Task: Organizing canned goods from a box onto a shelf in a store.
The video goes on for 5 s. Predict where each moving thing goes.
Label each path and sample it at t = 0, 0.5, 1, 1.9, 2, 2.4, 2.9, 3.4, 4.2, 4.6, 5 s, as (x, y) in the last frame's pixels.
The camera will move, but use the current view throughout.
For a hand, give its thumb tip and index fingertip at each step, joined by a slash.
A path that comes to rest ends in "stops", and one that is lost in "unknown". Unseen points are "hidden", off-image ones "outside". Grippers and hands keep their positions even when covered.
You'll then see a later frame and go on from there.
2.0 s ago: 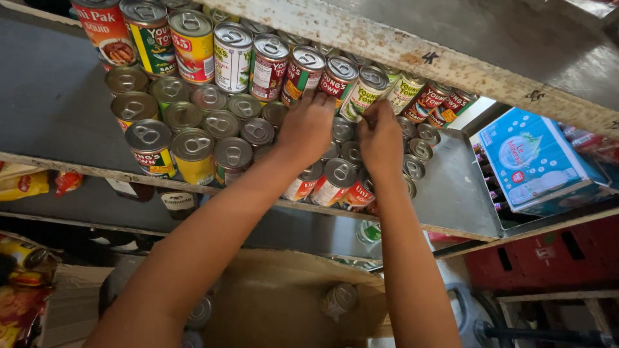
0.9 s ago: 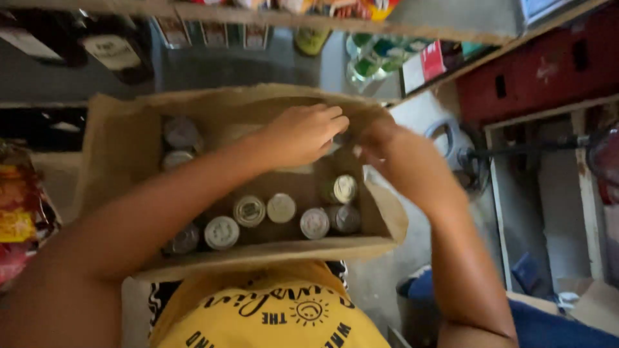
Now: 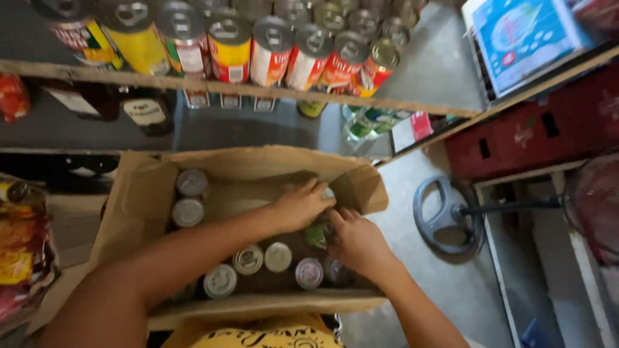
white and green Young's Town can: (326, 196) (349, 51) outside outside outside outside outside outside stops
light green Fresca can: (320, 233) (400, 92) (379, 10) outside outside outside outside outside stops
pale green Young's Town can: (339, 272) (339, 272) (339, 272) (339, 272) (339, 272) (339, 272) (339, 272) (339, 272) (339, 272) (328, 265) (379, 133)
left hand: (323, 213)/(331, 206) (358, 77)/(360, 14) (339, 5)/outside outside outside (364, 3)/outside (355, 3)/outside outside (287, 239)/(292, 220) (284, 272)/(293, 253) (354, 178)/(365, 135)
right hand: (333, 247)/(329, 213) (419, 104)/(436, 56) (360, 28)/outside outside outside (388, 2)/outside outside outside (333, 253)/(332, 236) (334, 273)/(324, 248) (380, 172)/(388, 113)

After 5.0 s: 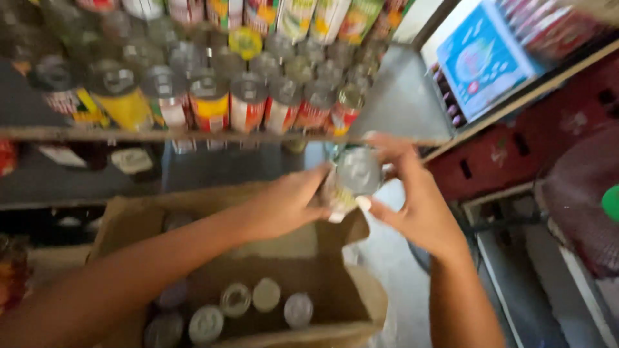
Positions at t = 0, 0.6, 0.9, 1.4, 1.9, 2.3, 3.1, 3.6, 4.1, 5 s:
pale green Young's Town can: (352, 180) (399, 46) (392, 38) (387, 33) (384, 26) stops
light green Fresca sardines can: (175, 254) (175, 254) (175, 254) (175, 254) (175, 254) hidden hidden (177, 248) outside outside
green and yellow can with white panel: (180, 226) (180, 226) (180, 226) (180, 226) (180, 226) (185, 228) (196, 233) (220, 245) (160, 165) outside
left hand: (335, 221)/(343, 179) (368, 36)/(389, 3) (371, 18)/outside (365, 20)/outside (321, 45)/outside (193, 204)/(190, 186) (173, 270)/(187, 257) (158, 267)/(183, 236) (4, 131)/outside outside
right hand: (357, 215)/(360, 161) (389, 63)/(406, 50) (383, 51)/(399, 42) (381, 46)/(403, 29) (394, 57)/(420, 36) (278, 128)/(273, 110) (213, 244)/(202, 230) (228, 258)/(210, 229) (172, 182)/(162, 118) (34, 16)/outside

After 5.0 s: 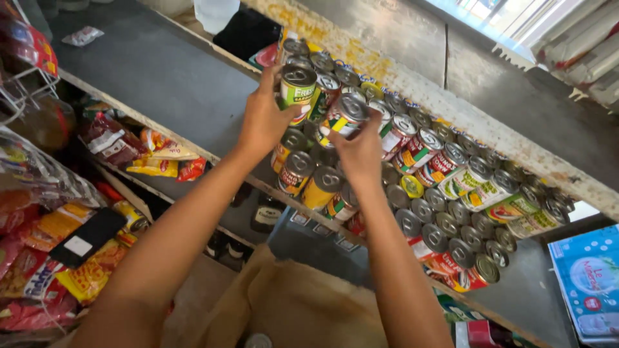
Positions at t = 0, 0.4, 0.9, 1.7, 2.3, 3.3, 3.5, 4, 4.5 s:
light green Fresca sardines can: (297, 93) (300, 99) (300, 99) hidden hidden (297, 113) stops
green and yellow can with white panel: (342, 120) (326, 117) (326, 113) hidden hidden (326, 126) stops
red and white Uni-Pak can: (257, 342) (257, 342) (257, 342) outside outside (321, 322) (353, 256) (356, 162) (360, 144)
white Young's Town can: outside outside outside outside outside (367, 347) (377, 314) (374, 186) (378, 161)
left hand: (300, 106)/(283, 65) (303, 120)/(288, 79) (299, 124)/(284, 83) (305, 340)/(320, 332) outside outside/(332, 314) (357, 284)/(370, 243) (360, 172)/(349, 126) (357, 163)/(343, 128)
right hand: (330, 134)/(368, 111) (311, 129)/(352, 102) (319, 129)/(351, 102) outside/(358, 338) outside outside/(376, 309) (373, 337)/(392, 289) (364, 196)/(403, 160) (368, 180)/(402, 157)

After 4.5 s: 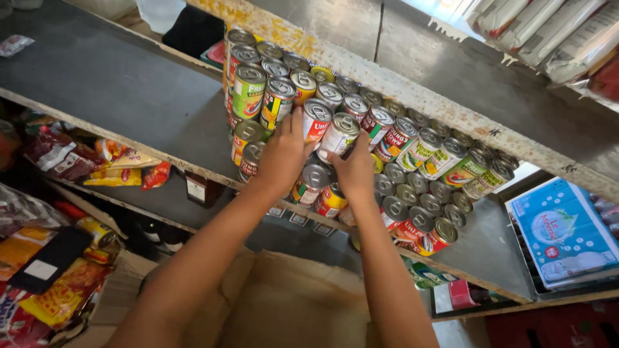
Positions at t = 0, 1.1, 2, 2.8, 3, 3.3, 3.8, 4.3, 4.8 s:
red and white Uni-Pak can: (315, 122) (308, 116) hidden hidden hidden hidden (323, 135) stops
white Young's Town can: (338, 137) (333, 128) hidden hidden hidden hidden (350, 149) stops
dark Family's sardines can: outside outside outside outside outside outside (347, 293) (343, 287) (349, 240)
maroon Young's Town can with green stripe: outside outside outside outside outside outside outside outside (364, 315)
left hand: (316, 142)/(297, 108) (307, 155)/(300, 135) outside/(354, 347) outside outside outside/(353, 342) (348, 288)/(344, 264) (344, 309)/(341, 274) (351, 262)/(346, 223)
right hand: (330, 157)/(359, 131) (329, 155)/(336, 147) outside outside (411, 347)/(389, 345) outside/(394, 338) (350, 335)/(334, 325) outside (358, 346)/(365, 294)

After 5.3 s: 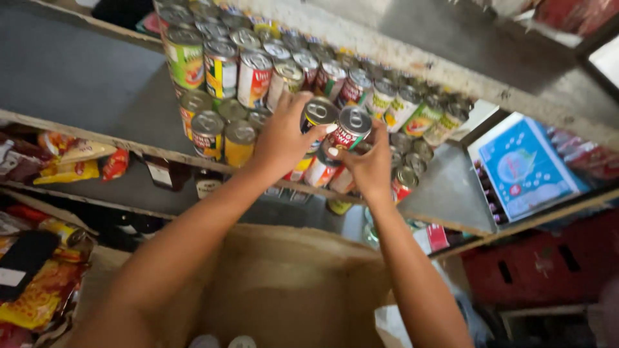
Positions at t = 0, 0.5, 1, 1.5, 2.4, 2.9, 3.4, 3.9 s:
dark Family's sardines can: (317, 120) (312, 109) (311, 98) hidden hidden hidden (313, 99) (313, 99)
maroon Young's Town can with green stripe: (347, 131) (338, 121) (338, 109) stops
red Young's Town can: (203, 343) (203, 343) (203, 343) (203, 343) outside (230, 344) (257, 319) (369, 172)
dark green Young's Town can with yellow stripe: (242, 343) (242, 343) (242, 343) (242, 343) outside (275, 305) (302, 267) (407, 178)
left hand: (326, 129)/(312, 93) (302, 132)/(309, 110) (311, 139)/(317, 116) (301, 162)/(305, 143) outside outside (249, 339)/(276, 299) (377, 194)/(383, 150)
right hand: (331, 151)/(360, 121) (329, 138)/(362, 111) (331, 141)/(337, 129) (345, 155)/(342, 142) outside/(239, 334) (277, 325)/(276, 284) (302, 283)/(309, 242) (403, 186)/(436, 156)

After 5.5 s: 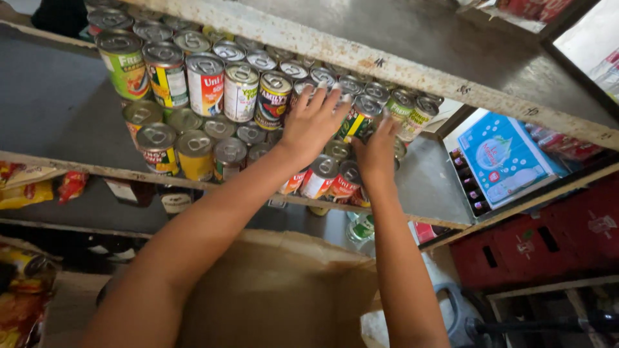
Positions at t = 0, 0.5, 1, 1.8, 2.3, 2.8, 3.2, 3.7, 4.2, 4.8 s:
red Young's Town can: (337, 104) (322, 109) (322, 109) (322, 109) (322, 109) (328, 107) (330, 114) (271, 196) hidden hidden
dark green Young's Town can with yellow stripe: (359, 119) (348, 111) (348, 111) (348, 111) (348, 115) (349, 120) (353, 118) (299, 208) (222, 305) (230, 316)

